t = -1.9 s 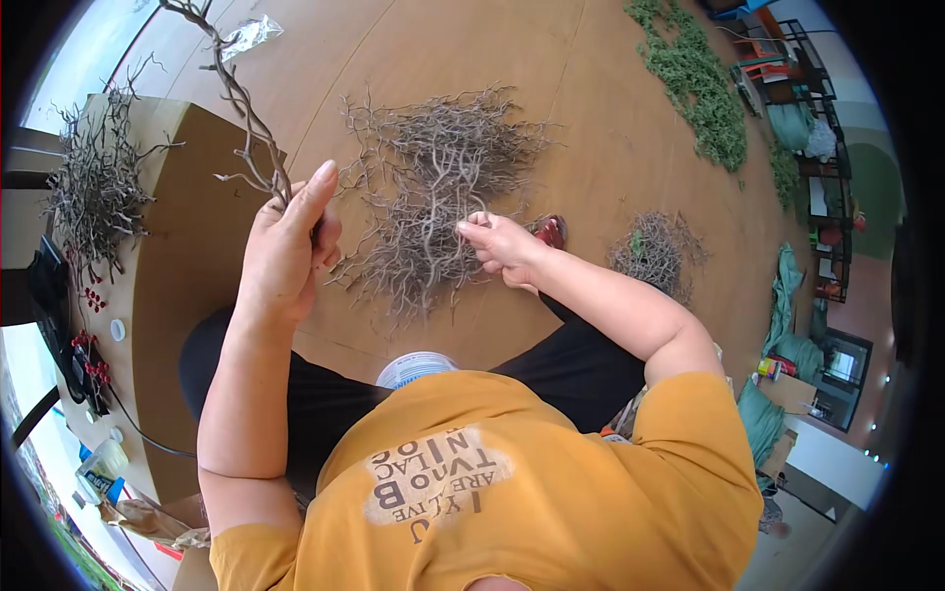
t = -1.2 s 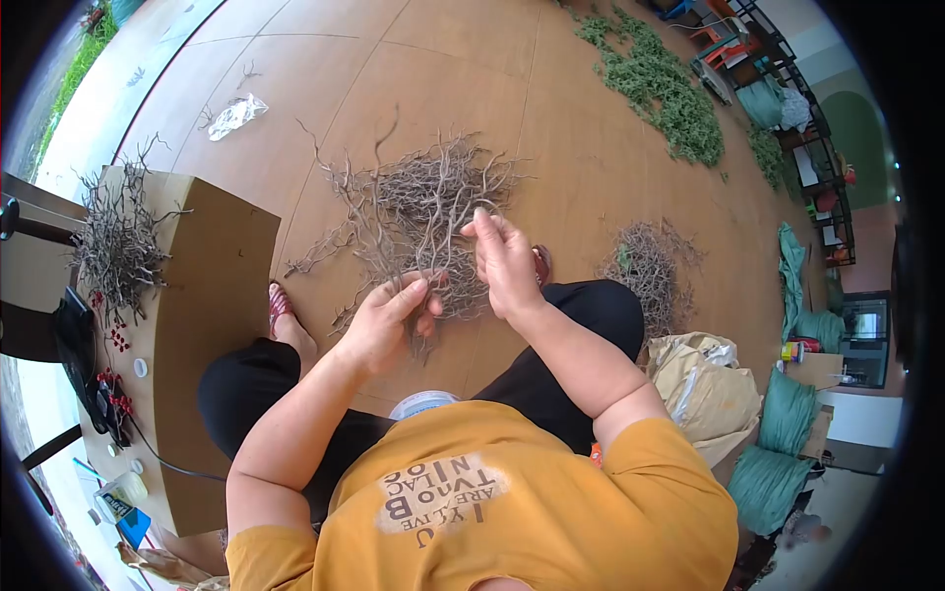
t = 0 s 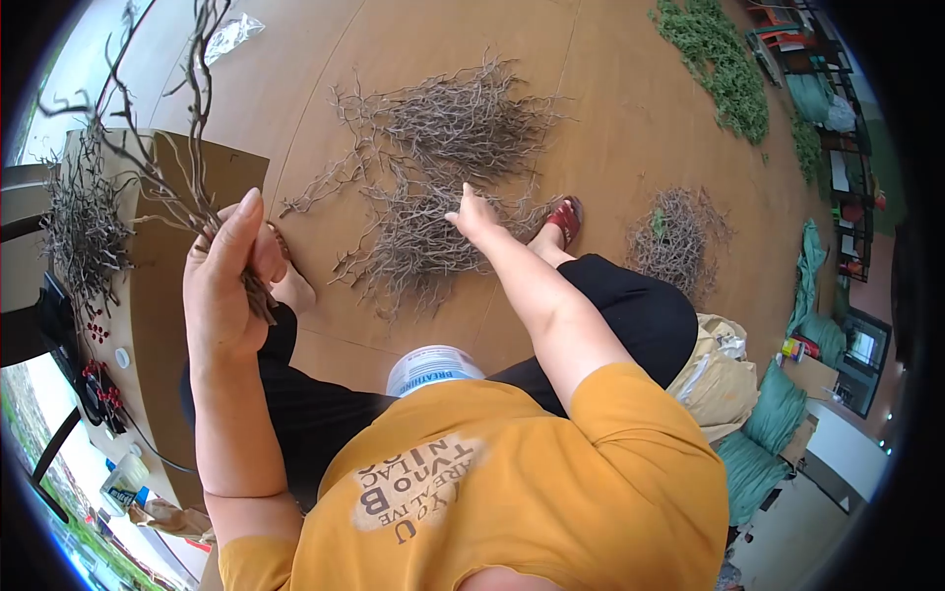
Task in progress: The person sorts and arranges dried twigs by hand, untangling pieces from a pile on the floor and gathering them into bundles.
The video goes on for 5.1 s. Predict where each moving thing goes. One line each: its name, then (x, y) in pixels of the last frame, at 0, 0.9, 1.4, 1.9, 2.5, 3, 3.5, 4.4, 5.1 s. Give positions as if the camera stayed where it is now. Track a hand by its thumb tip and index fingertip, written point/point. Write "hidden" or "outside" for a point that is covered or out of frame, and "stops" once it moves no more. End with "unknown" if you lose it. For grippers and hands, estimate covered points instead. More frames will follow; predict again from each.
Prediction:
bundle of dried twigs: (180, 155) (208, 162) (209, 146) (303, 180) (385, 200) (416, 232) (185, 191) (363, 269) (263, 169)
left hand: (242, 192)/(251, 249) (288, 211)/(308, 229) (294, 224)/(311, 239) (386, 278)/(399, 220) (413, 298)/(444, 278) (481, 346)/(482, 319) (247, 321)/(257, 309) (432, 333)/(450, 327) (393, 274)/(382, 258)
right hand: (455, 215)/(469, 194) (564, 259)/(564, 242) (623, 287)/(624, 250) (589, 262)/(608, 249) (600, 279)/(613, 263) (569, 292)/(575, 286) (736, 183)/(740, 187) (549, 233)/(555, 250) (579, 125)/(589, 114)

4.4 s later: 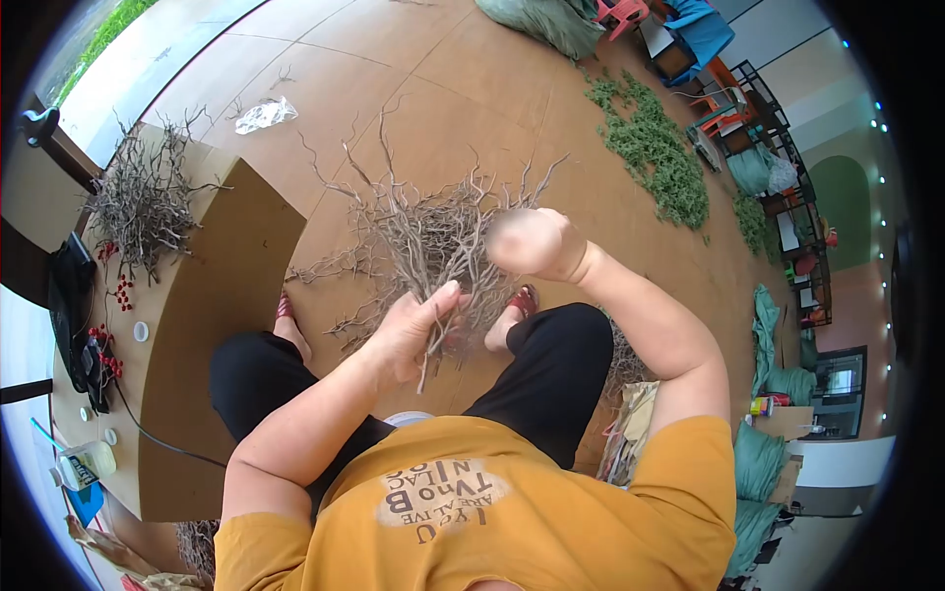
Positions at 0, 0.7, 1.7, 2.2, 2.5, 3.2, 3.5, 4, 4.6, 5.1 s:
bundle of dried twigs: (416, 251) (364, 192) (422, 198) (461, 189) (427, 187) (449, 195) (452, 203) (447, 212) (455, 172) (456, 177)
left hand: (454, 281)/(457, 299) (427, 265)/(420, 257) (460, 255)/(463, 256) (490, 249)/(451, 238) (460, 244)/(459, 253) (478, 279)/(464, 274) (478, 259)/(459, 252) (467, 263)/(463, 279) (446, 229)/(456, 247) (457, 241)/(447, 247)
right hand: (512, 244)/(515, 249) (525, 192)/(530, 185) (501, 220)/(495, 222) (510, 184)/(494, 197) (523, 180)/(512, 202) (472, 216)/(465, 216) (473, 215)/(470, 220) (608, 184)/(592, 187) (511, 192)/(492, 199) (502, 203)/(496, 192)

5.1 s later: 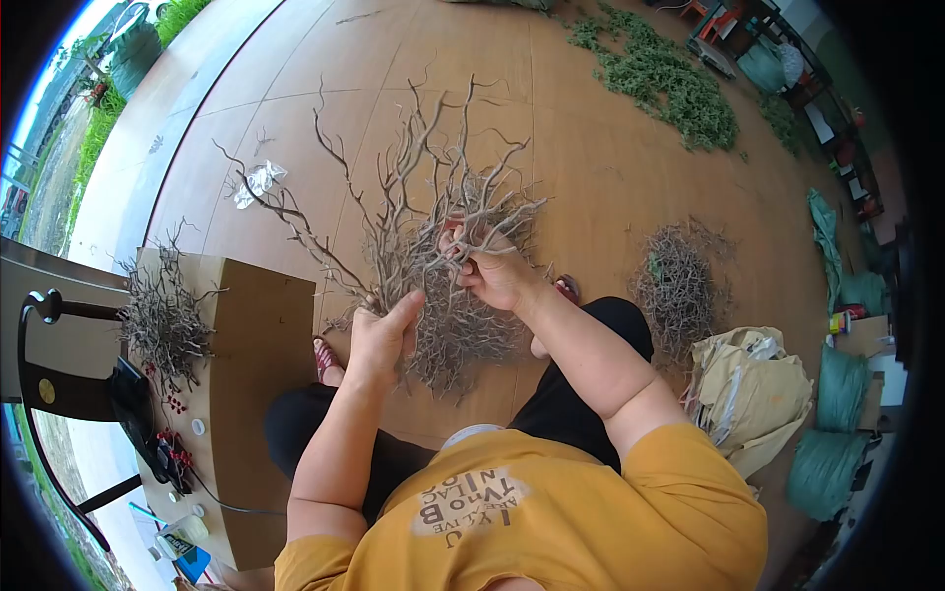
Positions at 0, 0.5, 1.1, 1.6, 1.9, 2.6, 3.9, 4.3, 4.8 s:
bundle of dried twigs: (396, 229) (395, 232) (419, 239) (372, 259) (395, 262) (399, 257) (191, 338) (166, 297) (166, 317)
handful of thin twig scraps: hidden hidden hidden (555, 206) hidden hidden (605, 212) (563, 193) (602, 197)
left hand: (419, 297)/(413, 303) (419, 293)/(412, 292) (453, 297)/(451, 306) (409, 334)/(417, 341) (398, 333)/(421, 346) (395, 314)/(413, 330) (221, 391)/(242, 415) (160, 317)/(133, 343) (127, 322)/(109, 330)
right hand: (454, 240)/(448, 226) (448, 239)/(445, 237) (459, 236)/(453, 239) (562, 167)/(565, 194) (449, 237)/(433, 232) (447, 277)/(445, 275) (620, 177)/(622, 197) (558, 185)/(557, 206) (586, 191)/(584, 197)

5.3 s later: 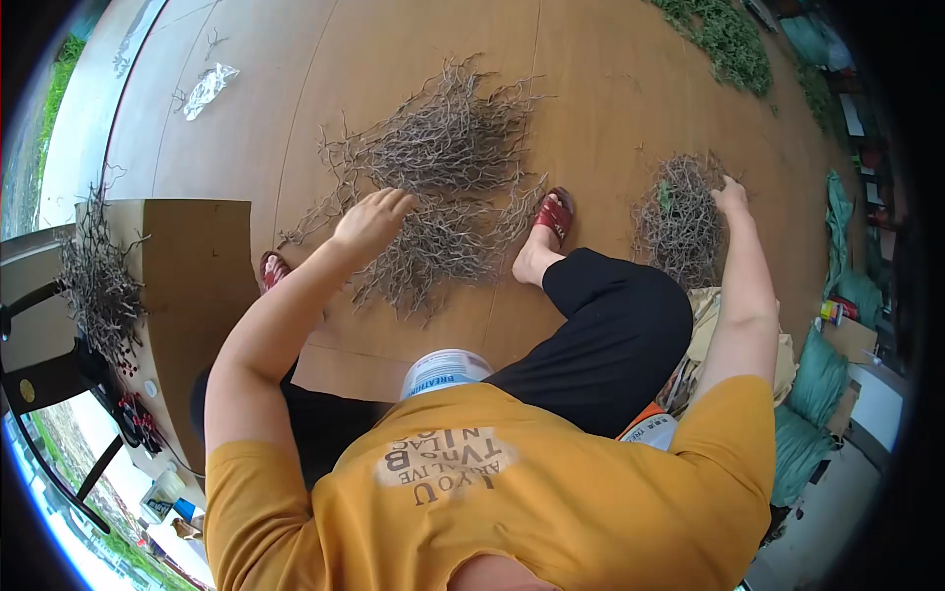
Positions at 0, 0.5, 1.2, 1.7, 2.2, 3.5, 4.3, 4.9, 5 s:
thick bundle of dried twigs: hidden (426, 223) (234, 147) (283, 147) (272, 133) (401, 72) (285, 109) (405, 112) (396, 111)
white and orange lidded bucket: hidden hidden hidden hidden (674, 482) (660, 461) (707, 399) (683, 386) (685, 385)
left hand: (399, 227)/(410, 194) (383, 217)/(383, 208) (246, 266)/(256, 265) (380, 272)/(336, 215) (316, 221)/(279, 189) (392, 135)/(363, 104) (297, 175)/(281, 164) (387, 183)/(362, 158) (377, 181)/(356, 156)
right hand: (714, 193)/(723, 173) (620, 153)/(618, 144) (392, 366)/(358, 322) (376, 233)/(351, 214) (350, 271)/(376, 216) (697, 483)/(684, 477) (737, 333)/(729, 328) (681, 435)/(678, 422) (674, 435)/(668, 426)

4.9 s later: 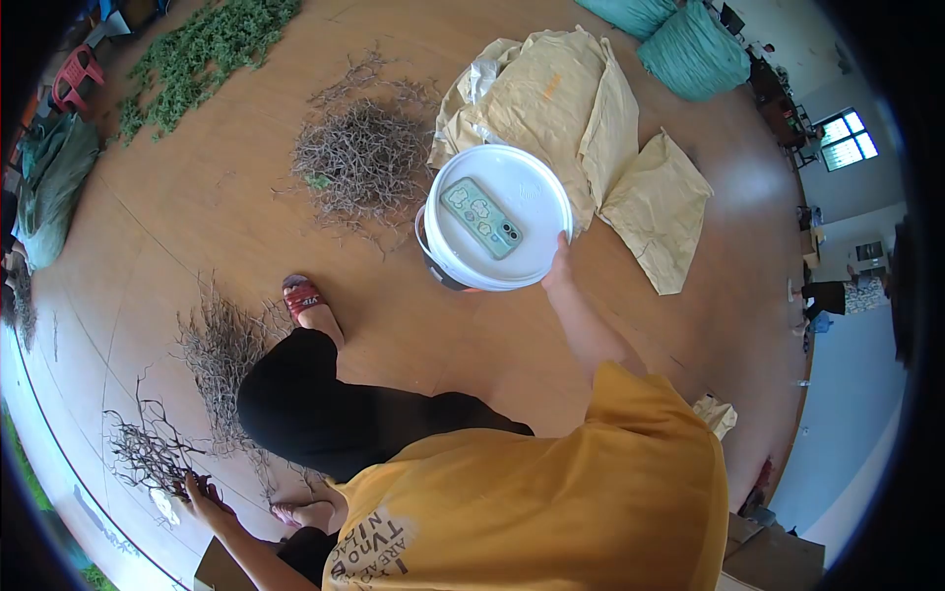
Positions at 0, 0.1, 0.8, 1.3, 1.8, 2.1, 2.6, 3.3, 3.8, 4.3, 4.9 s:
thick bundle of dried twigs: (156, 451) (159, 450) (147, 515) (156, 509) (162, 514) (158, 496) (165, 506) (153, 524) (160, 491) (156, 509) (162, 516)
white and orange lidded bucket: (495, 220) (483, 225) (402, 236) stops
left hand: (185, 476)/(178, 476) (187, 476)/(180, 475) (200, 527)/(185, 522) (200, 525)/(181, 512) (207, 537)/(194, 522) (220, 534)/(191, 507) (188, 524)/(192, 517) (179, 521)/(172, 515) (200, 503)/(188, 483) (191, 517)/(191, 496) (202, 507)/(192, 499)
right hand: (559, 231)/(549, 227) (544, 249)/(540, 247) (226, 381)/(215, 354) (177, 491)/(171, 482) (165, 476)/(175, 483) (177, 498)/(178, 491) (187, 484)/(180, 480) (180, 490)/(177, 486) (176, 481)/(173, 476) (182, 503)/(172, 498) (181, 472)/(179, 464)

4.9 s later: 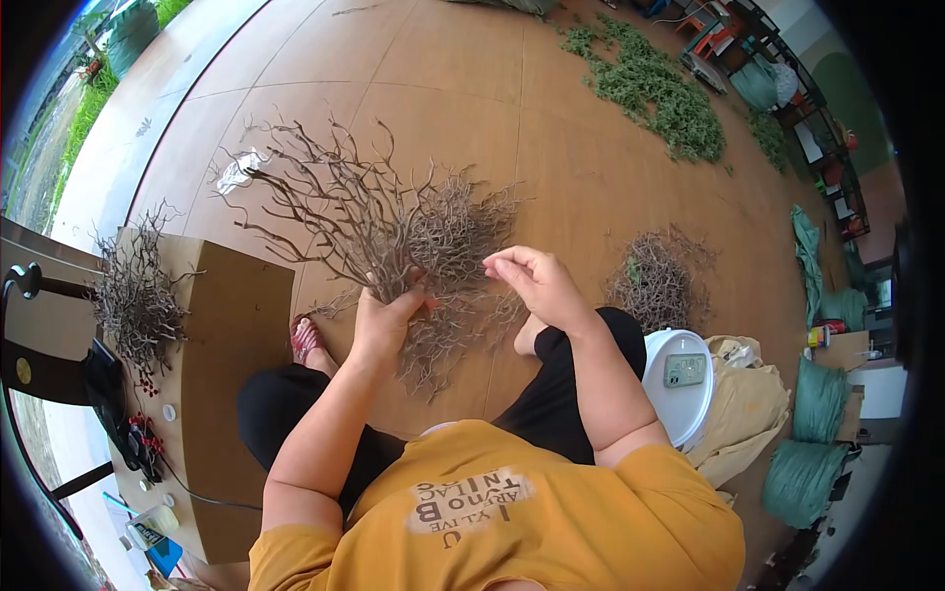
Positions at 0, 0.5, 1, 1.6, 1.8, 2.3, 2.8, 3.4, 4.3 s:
thick bundle of dried twigs: (359, 219) (417, 222) (426, 221) (456, 245) (459, 259) (380, 257) (347, 233) (293, 236) (416, 231)
left hand: (422, 293)/(417, 272) (456, 313)/(451, 272) (460, 305)/(452, 288) (477, 315)/(468, 316) (473, 334)/(463, 338) (412, 338)/(409, 310) (397, 300)/(389, 277) (335, 261)/(335, 276) (441, 311)/(442, 298)
right hand: (492, 270)/(484, 259) (470, 240)/(470, 233) (473, 247)/(474, 237) (491, 248)/(479, 245) (488, 264)/(476, 266) (534, 231)/(520, 273) (467, 287)/(441, 304) (558, 254)/(552, 275) (470, 249)/(470, 236)

